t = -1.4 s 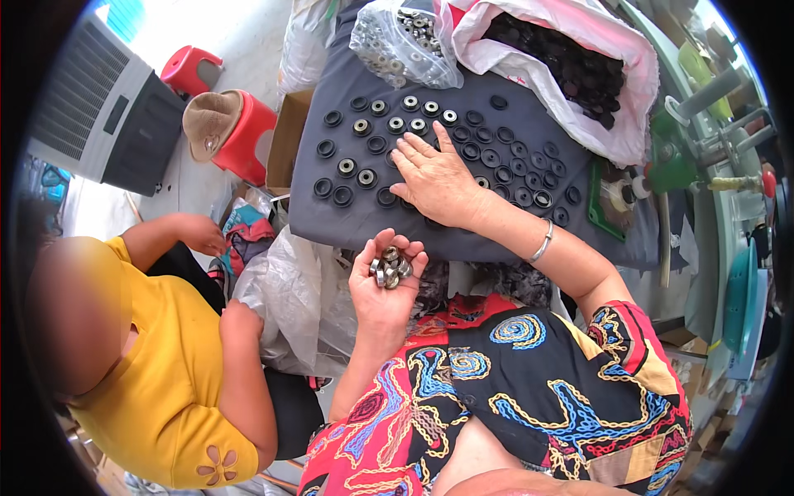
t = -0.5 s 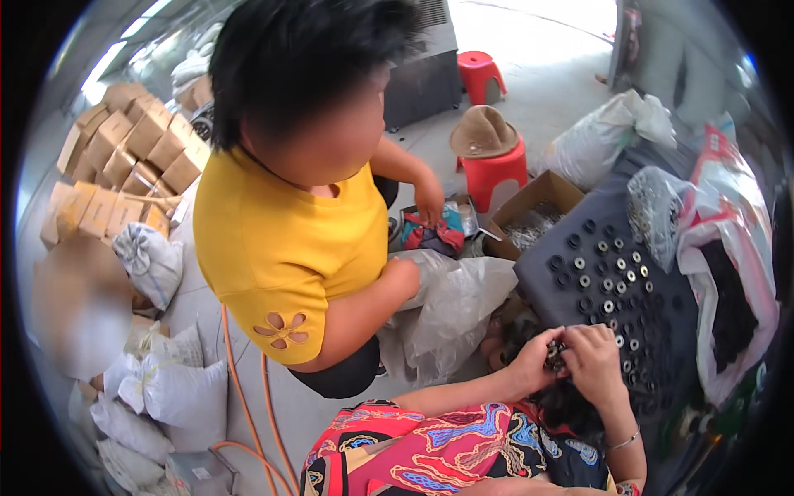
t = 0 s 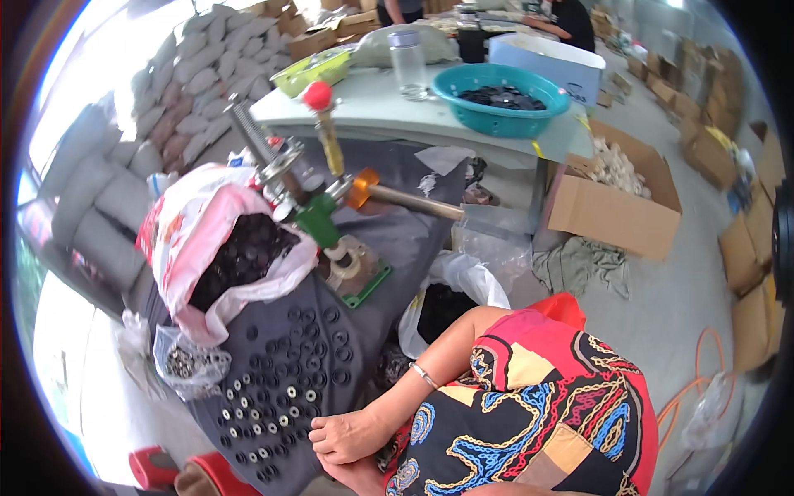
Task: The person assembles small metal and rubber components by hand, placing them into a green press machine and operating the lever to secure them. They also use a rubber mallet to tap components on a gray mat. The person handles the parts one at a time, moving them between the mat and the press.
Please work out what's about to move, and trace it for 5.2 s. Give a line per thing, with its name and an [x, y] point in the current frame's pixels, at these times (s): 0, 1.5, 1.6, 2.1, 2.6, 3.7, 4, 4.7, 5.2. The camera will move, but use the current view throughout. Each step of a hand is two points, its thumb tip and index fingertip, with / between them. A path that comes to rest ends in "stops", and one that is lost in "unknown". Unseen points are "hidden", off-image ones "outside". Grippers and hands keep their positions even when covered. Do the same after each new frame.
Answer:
handful of metal bearings: hidden [351, 449] [351, 451] [349, 461] [343, 464] [332, 478] [338, 458] [373, 448] [362, 461]
small metal bearing: hidden [295, 394] [289, 391] [270, 378] [269, 383] hidden hidden [271, 383] [271, 383]
left hand: [333, 439]/[332, 429] [330, 446]/[338, 435] [329, 447]/[336, 435] [328, 458]/[330, 442] [323, 458]/[321, 442] [314, 465]/[311, 451] [319, 444]/[323, 439] [348, 435]/[354, 426] [339, 454]/[339, 438]
right hand: [340, 458]/[338, 452] [302, 395]/[292, 393] [295, 392]/[286, 389] [278, 376]/[271, 374] [275, 382]/[269, 377] [293, 442]/[288, 435] [324, 449]/[324, 442] [366, 434]/[357, 432] [268, 352]/[259, 349]

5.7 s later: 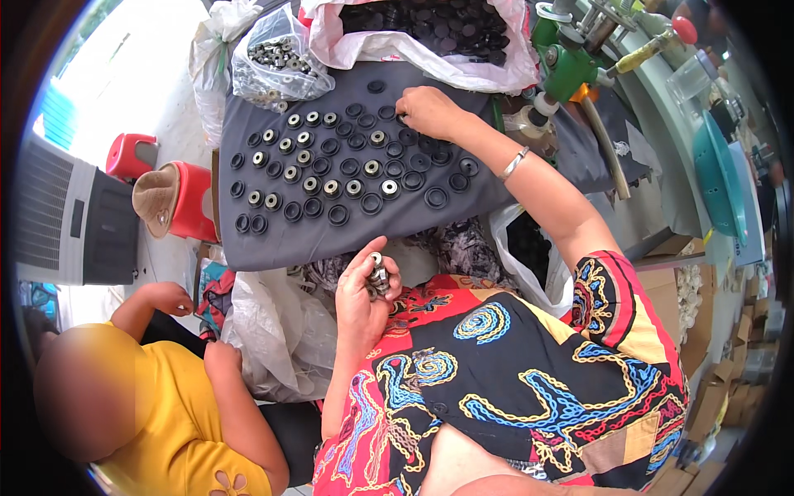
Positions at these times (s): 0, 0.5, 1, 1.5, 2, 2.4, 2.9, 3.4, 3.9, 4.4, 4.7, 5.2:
handful of metal bearings: [378, 277] [392, 268] [402, 269] [385, 266] [389, 268] [365, 276] [366, 255] [379, 262] [391, 255] [415, 274] [398, 264] [396, 271]
small metal bearing: [401, 115] [417, 117] stops
small metal bearing: hidden hidden hidden hidden hidden hidden hidden hidden hidden hidden [440, 173] [423, 156]
left hand: [367, 257]/[380, 239] [384, 240]/[390, 221] [404, 234]/[414, 232] [382, 241]/[394, 226] [384, 246]/[388, 235] [369, 256]/[369, 234] [364, 233]/[373, 223] [381, 239]/[392, 233] [396, 231]/[402, 220] [412, 243]/[419, 248] [388, 235]/[402, 230] [381, 241]/[401, 237]
right hand: [407, 119]/[400, 113] [398, 234]/[390, 224] [420, 254]/[406, 247] [406, 217]/[400, 203] [414, 138]/[409, 128] [397, 145]/[396, 140] [394, 140]/[396, 137] [394, 249]/[394, 240] [404, 235]/[402, 232] [427, 260]/[428, 247] [436, 180]/[434, 170] [428, 162]/[425, 154]

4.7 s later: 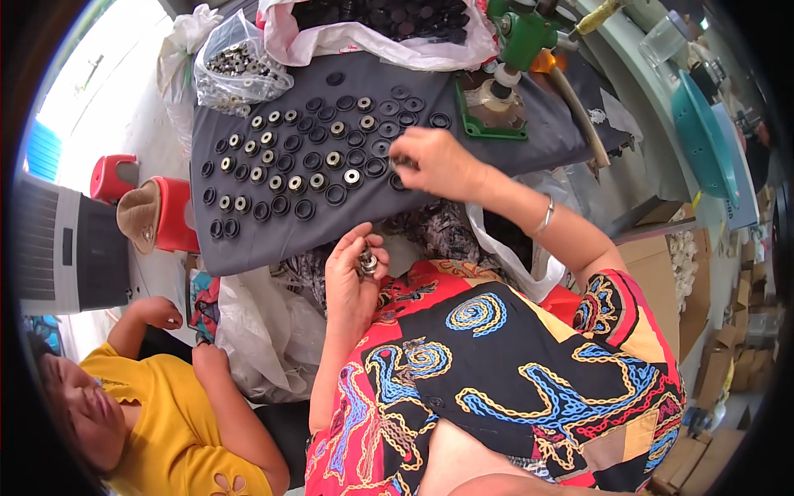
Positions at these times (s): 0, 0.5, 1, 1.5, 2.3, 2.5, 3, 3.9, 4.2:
handful of metal bearings: [367, 263] [364, 271] [373, 264] [385, 276] [361, 270] stops
small metal bearing: [402, 161] [386, 145] stops
small metal bearing: hidden hidden [365, 238] [378, 176] [395, 103] stops
left hand: [353, 233]/[369, 226] [346, 241]/[366, 234] [363, 236]/[370, 215] [385, 237]/[396, 220] [345, 245]/[360, 233] [340, 244]/[359, 232] [339, 235]/[367, 222] [342, 237]/[366, 231] [340, 239]/[363, 232]
right hand: [399, 169]/[396, 158] [392, 150]/[388, 142] [379, 199]/[380, 189] [396, 252]/[380, 245] [401, 110]/[394, 98] [398, 108]/[391, 96] [385, 263]/[377, 250] [403, 131]/[397, 121] [403, 129]/[398, 121]

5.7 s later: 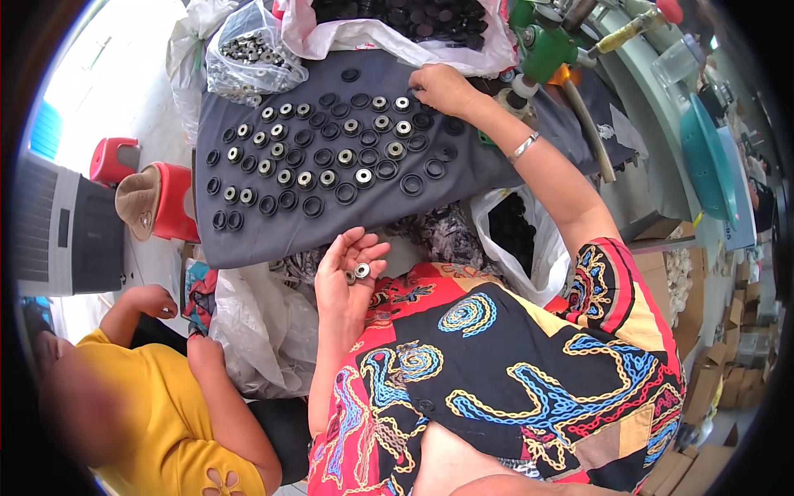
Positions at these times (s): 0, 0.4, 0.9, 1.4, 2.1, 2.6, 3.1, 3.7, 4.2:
small metal bearing: hidden hidden hidden [366, 263] [368, 261] hidden hidden [448, 149] [444, 149]
left hand: [335, 237]/[358, 230] [331, 235]/[358, 227] [325, 229]/[362, 217] [323, 231]/[360, 225] [329, 230]/[361, 224] [357, 218]/[396, 212] [357, 222]/[399, 217] [342, 226]/[372, 219] [334, 231]/[362, 220]
right hand: [419, 93]/[413, 86] [413, 92]/[410, 84] [369, 272]/[354, 260] [421, 112]/[415, 102] [430, 106]/[428, 98] [404, 264]/[397, 254] [410, 270]/[402, 260] [444, 155]/[437, 144] [443, 155]/[441, 144]

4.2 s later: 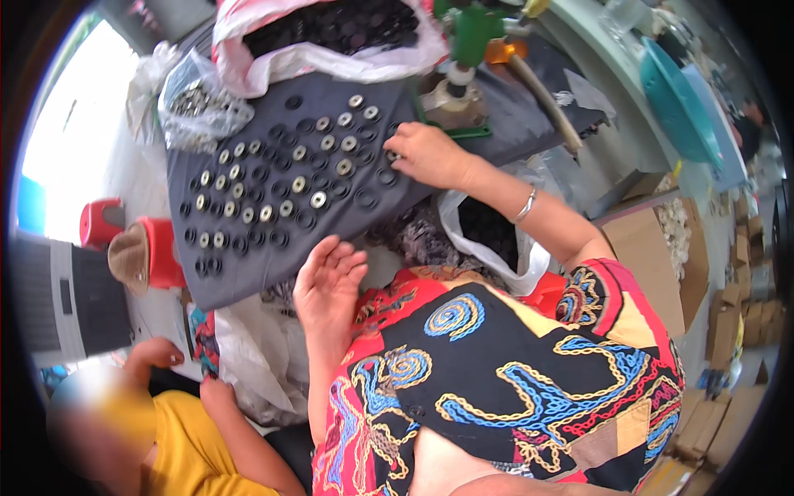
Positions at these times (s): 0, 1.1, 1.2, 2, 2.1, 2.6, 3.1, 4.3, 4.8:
orange-headed mallet: [533, 87] [438, 130] [407, 136] [186, 221] [189, 224] [205, 228] [208, 225] [237, 165] [227, 138]
small metal bearing: [393, 155] [349, 168] [349, 168] [349, 168] [349, 168] [349, 168] [349, 168] hidden hidden
left hand: [303, 257]/[328, 241] [168, 274]/[178, 274] [168, 271]/[178, 273] [174, 264]/[184, 270] stops
right hand: [397, 160]/[393, 150] [456, 192]/[441, 140] [433, 190]/[412, 136] [249, 209]/[201, 208] [250, 209]/[203, 209] [271, 214]/[218, 211] [272, 209]/[224, 208] [296, 166]/[250, 151] [288, 150]/[244, 128]

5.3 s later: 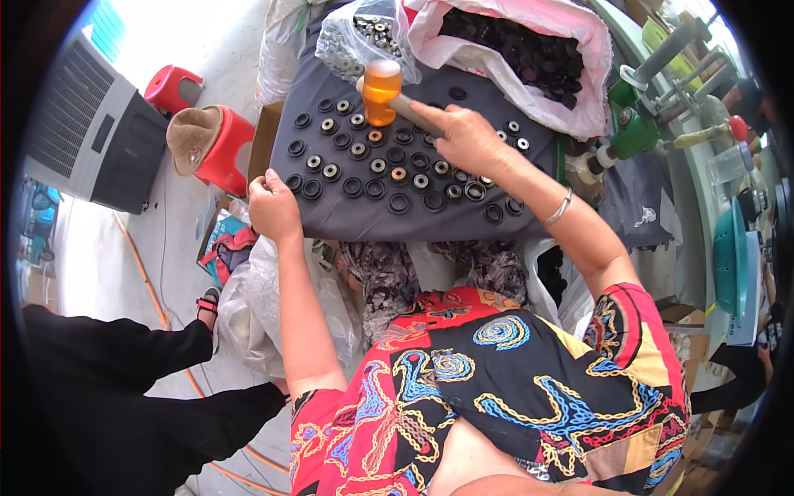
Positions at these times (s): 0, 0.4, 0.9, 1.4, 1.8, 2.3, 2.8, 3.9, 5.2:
orange-headed mallet: [407, 109] [380, 105] [367, 93] [368, 83] [349, 114] [388, 87] [400, 88] [439, 104] [448, 176]
right hand: [439, 140]/[411, 101] [421, 136]/[387, 99] [399, 116]/[367, 82] [404, 112]/[368, 78] [389, 132]/[356, 101] [421, 116]/[393, 80] [431, 115]/[405, 79] [467, 140]/[446, 98] [489, 212]/[460, 178]

